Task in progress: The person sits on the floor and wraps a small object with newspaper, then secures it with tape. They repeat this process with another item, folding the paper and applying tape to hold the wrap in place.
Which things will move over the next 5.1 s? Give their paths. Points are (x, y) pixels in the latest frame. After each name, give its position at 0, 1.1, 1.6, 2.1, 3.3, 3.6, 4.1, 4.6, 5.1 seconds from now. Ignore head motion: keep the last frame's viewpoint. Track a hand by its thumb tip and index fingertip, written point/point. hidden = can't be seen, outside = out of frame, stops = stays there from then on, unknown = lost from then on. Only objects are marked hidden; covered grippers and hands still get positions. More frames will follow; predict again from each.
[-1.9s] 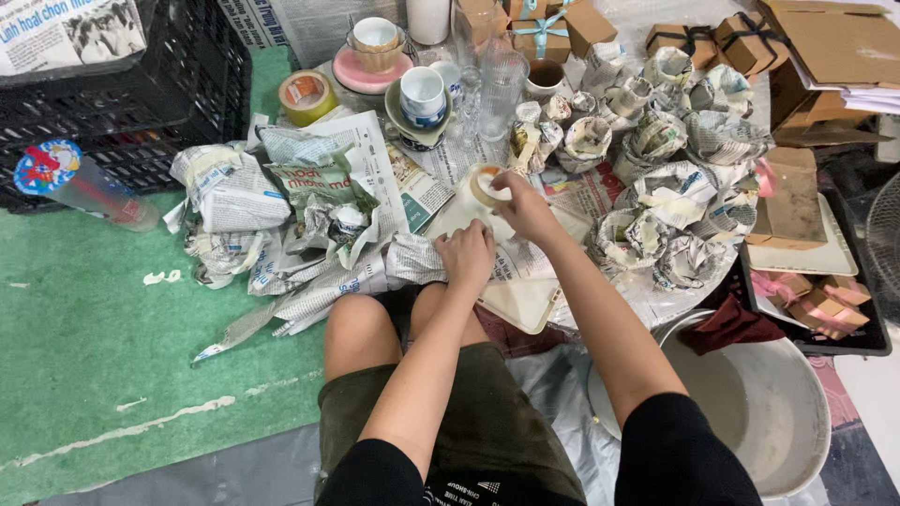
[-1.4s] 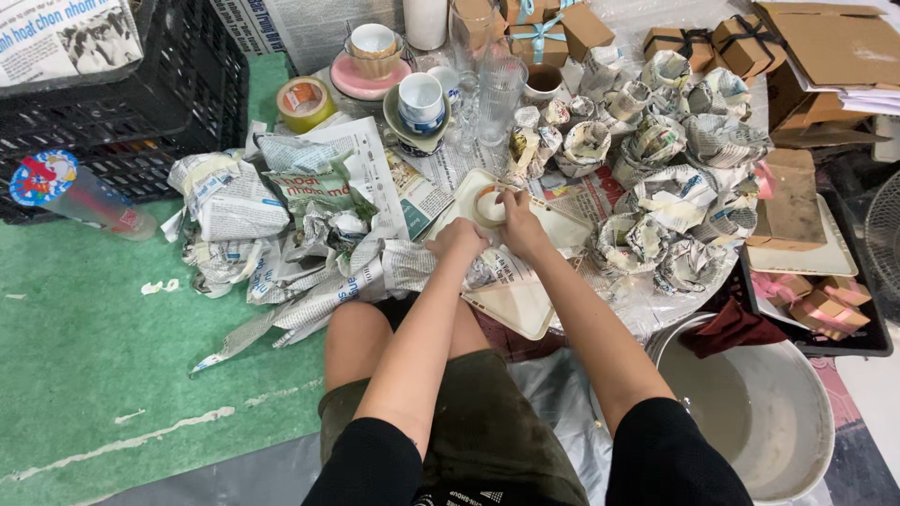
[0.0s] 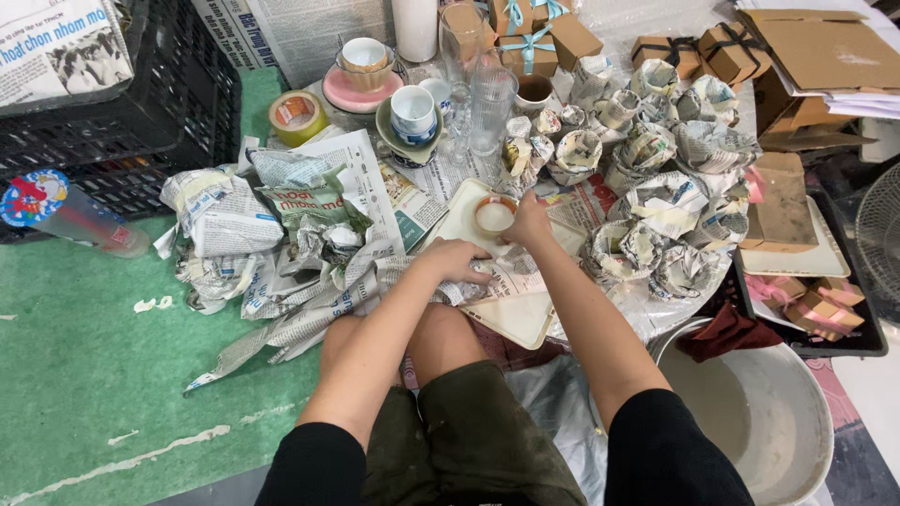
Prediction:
tall newspaper-wrapped item: (447, 278) (475, 273) (514, 260) (530, 266) (543, 258) (547, 265) (540, 268) (531, 264) (490, 284)
left hand: (490, 286)/(487, 259) (484, 307)/(494, 255) (515, 293)/(516, 237) (536, 294)/(504, 240) (559, 290)/(530, 241) (550, 295)/(525, 239) (554, 289)/(525, 243) (542, 272)/(514, 236) (498, 288)/(475, 257)
right hand: (501, 241)/(529, 199) (558, 223)/(574, 188) (550, 300)/(588, 258) (510, 280)/(543, 237) (556, 225)/(558, 224) (545, 247)/(545, 240) (546, 236)/(527, 239) (552, 234)/(528, 239) (510, 264)/(502, 267)

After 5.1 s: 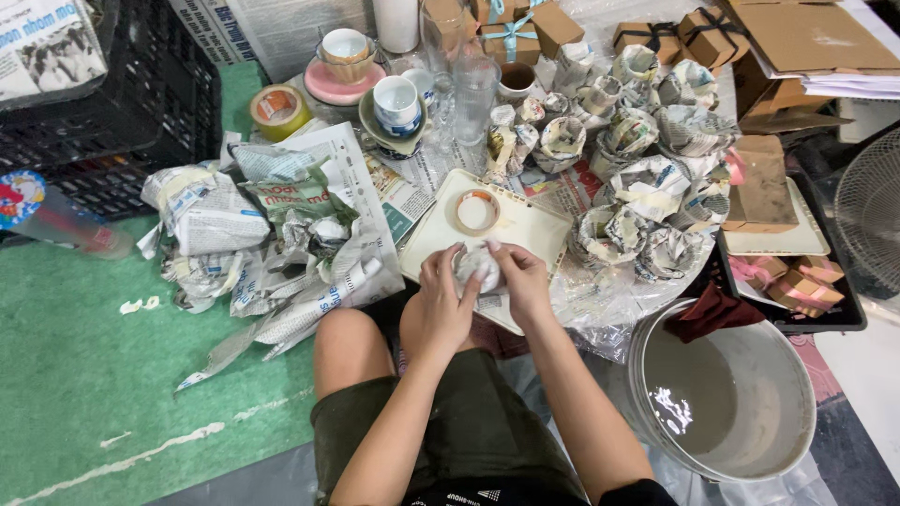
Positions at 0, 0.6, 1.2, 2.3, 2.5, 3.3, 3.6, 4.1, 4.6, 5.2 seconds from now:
roll of cream masking tape: (475, 211) (475, 211) (475, 207) (497, 166) (478, 196) (463, 198) (469, 197) (470, 196) (471, 196) (464, 201)
left hand: (484, 271)/(461, 241) (446, 280)/(437, 268) (454, 286)/(443, 266) (449, 265)/(454, 255) (450, 268)/(452, 256) (408, 249)/(417, 241) (412, 263)/(409, 259) (432, 264)/(423, 260) (435, 265)/(430, 255) (443, 265)/(449, 257)
right hand: (497, 249)/(490, 252) (459, 273)/(475, 264) (495, 233)/(493, 216) (501, 208)/(506, 197) (473, 230)/(475, 219) (464, 233)/(468, 224) (468, 229)/(472, 221) (468, 229)/(471, 221) (468, 229)/(472, 221) (466, 236)/(467, 227)

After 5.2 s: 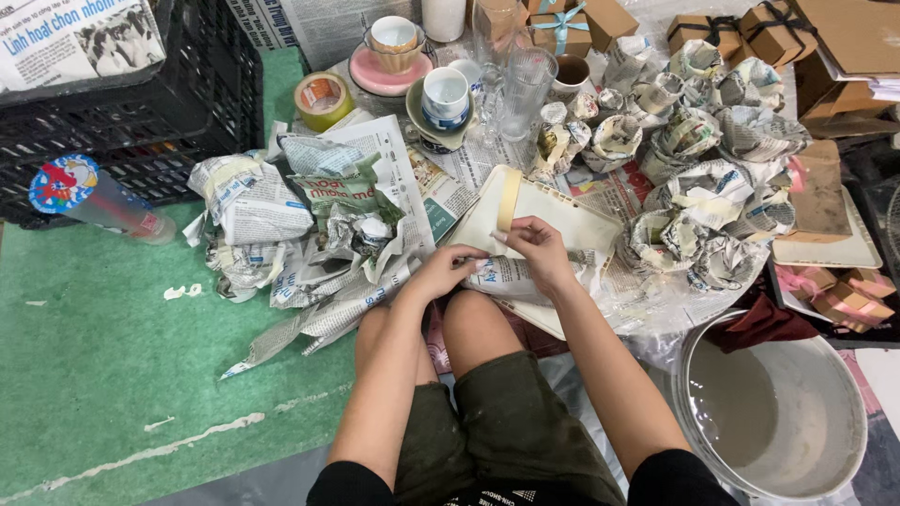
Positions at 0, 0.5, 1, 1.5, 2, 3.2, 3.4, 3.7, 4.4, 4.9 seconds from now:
roll of cream masking tape: (508, 201) (491, 226) (500, 213) (491, 216) (485, 219) (499, 223) (504, 218) (488, 211) (494, 214) (490, 201)
left hand: (479, 266)/(484, 257) (480, 264)/(479, 254) (480, 260)/(479, 251) (481, 260)/(470, 241) (482, 265)/(477, 238) (480, 265)/(474, 238) (477, 271)/(479, 232) (479, 269)/(479, 229) (481, 260)/(481, 235) (511, 210)/(515, 193)
right hand: (506, 237)/(508, 228) (492, 263)/(495, 253) (505, 256)/(511, 234) (502, 239)/(513, 232) (502, 229)/(509, 214) (512, 244)/(525, 226) (518, 237)/(531, 221) (512, 228)/(527, 214) (514, 223)/(528, 206) (522, 233)/(536, 216)

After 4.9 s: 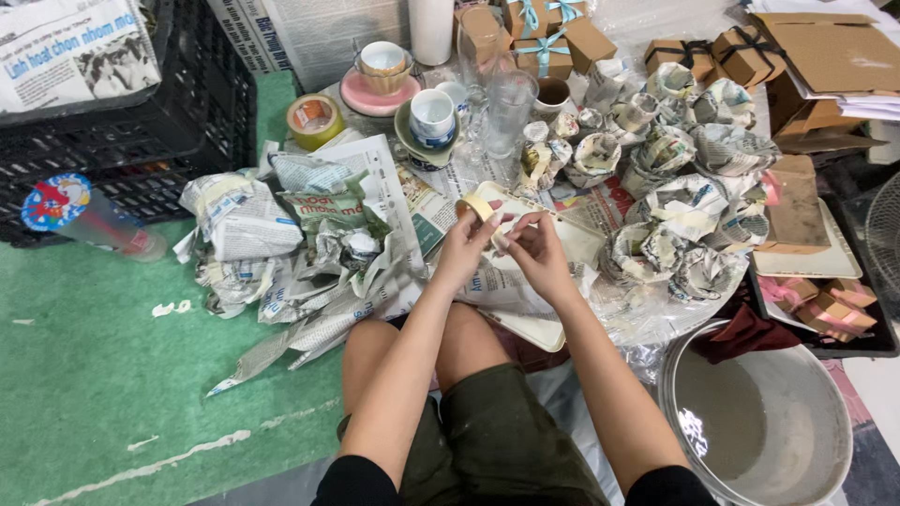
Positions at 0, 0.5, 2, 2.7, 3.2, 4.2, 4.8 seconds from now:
roll of cream masking tape: (475, 214) (487, 187) (508, 202) (550, 225) (575, 239) stops
short strip of masking tape: hidden hidden hidden (557, 223) (487, 216) (506, 224) (500, 233)
left hand: (495, 222)/(499, 206) (502, 200)/(505, 178) (518, 205)/(485, 188) (469, 214)/(469, 203) (437, 270)/(416, 272) (441, 277)/(414, 279) (454, 269)/(445, 256)
right hand: (506, 244)/(519, 227) (528, 247)/(545, 225) (569, 267)/(563, 259) (552, 238)/(552, 228) (482, 261)/(491, 212) (491, 262)/(513, 220) (486, 268)/(505, 227)

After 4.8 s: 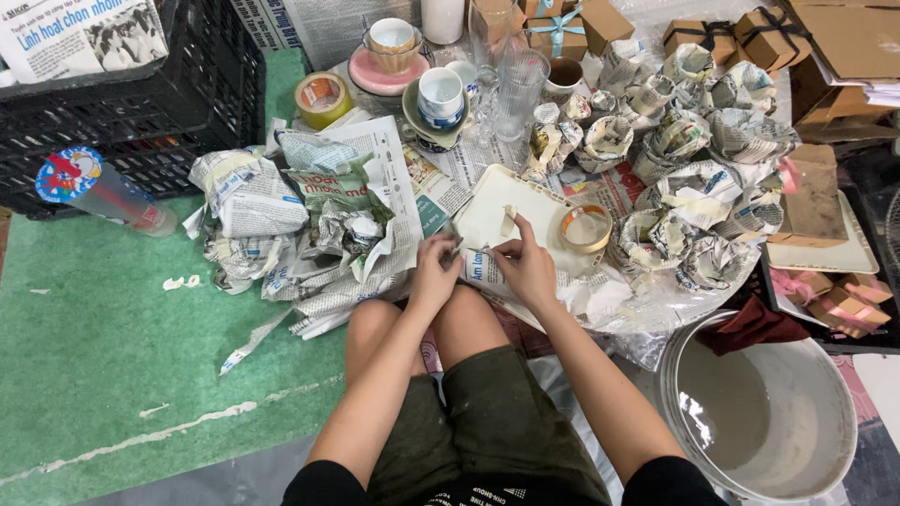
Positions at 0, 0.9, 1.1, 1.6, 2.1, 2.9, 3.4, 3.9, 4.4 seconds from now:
short strip of masking tape: (508, 221) (497, 241) (517, 225) (503, 228) (510, 232) (506, 234) (492, 252) (492, 247) hidden
left hand: (460, 256)/(452, 242) (470, 257)/(478, 233) (480, 262)/(475, 227) (482, 268)/(483, 233) (481, 271)/(483, 238) (481, 272)/(482, 238) (479, 272)/(476, 229) (481, 278)/(477, 236) (482, 280)/(473, 225)
right hand: (492, 256)/(513, 215) (494, 277)/(498, 231) (512, 248)/(520, 219) (504, 247)/(502, 235) (508, 248)/(512, 240) (510, 241)/(510, 236) (495, 258)/(498, 238) (488, 268)/(505, 232) (492, 271)/(488, 260)

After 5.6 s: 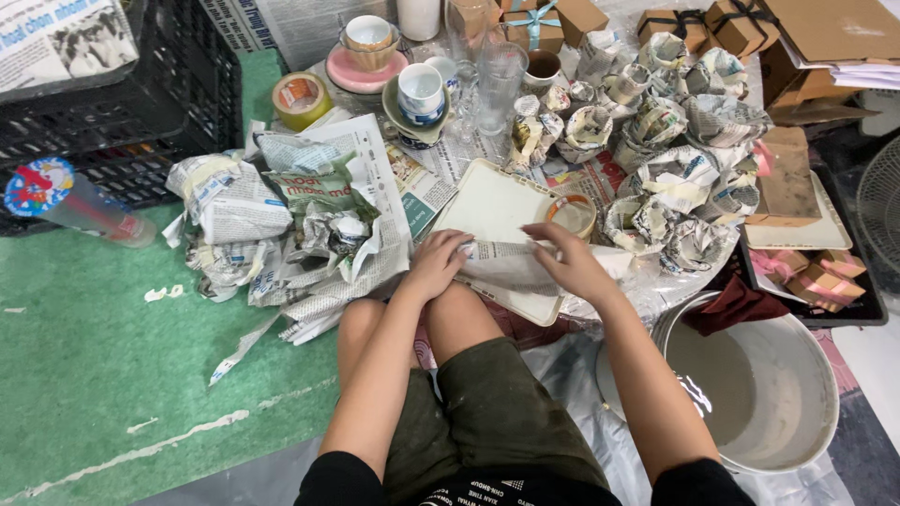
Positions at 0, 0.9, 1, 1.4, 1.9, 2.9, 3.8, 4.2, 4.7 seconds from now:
tall newspaper-wrapped item: (509, 264) (534, 205) (531, 184) (541, 196) (527, 210) (513, 231) (510, 228) (508, 235) (508, 215)
left hand: (466, 253)/(469, 238) (495, 268)/(480, 215) (504, 265)/(504, 219) (522, 278)/(516, 220) (529, 259)/(499, 192) (518, 255)/(504, 219) (504, 235)/(496, 217) (508, 251)/(501, 222) (518, 237)/(473, 182)
right hand: (534, 250)/(526, 228) (553, 325)/(564, 304) (544, 303)/(565, 269) (517, 258)/(530, 219) (501, 259)/(528, 220) (504, 262)/(520, 216) (541, 227)/(551, 204) (526, 257)/(524, 224) (524, 243)/(520, 212)

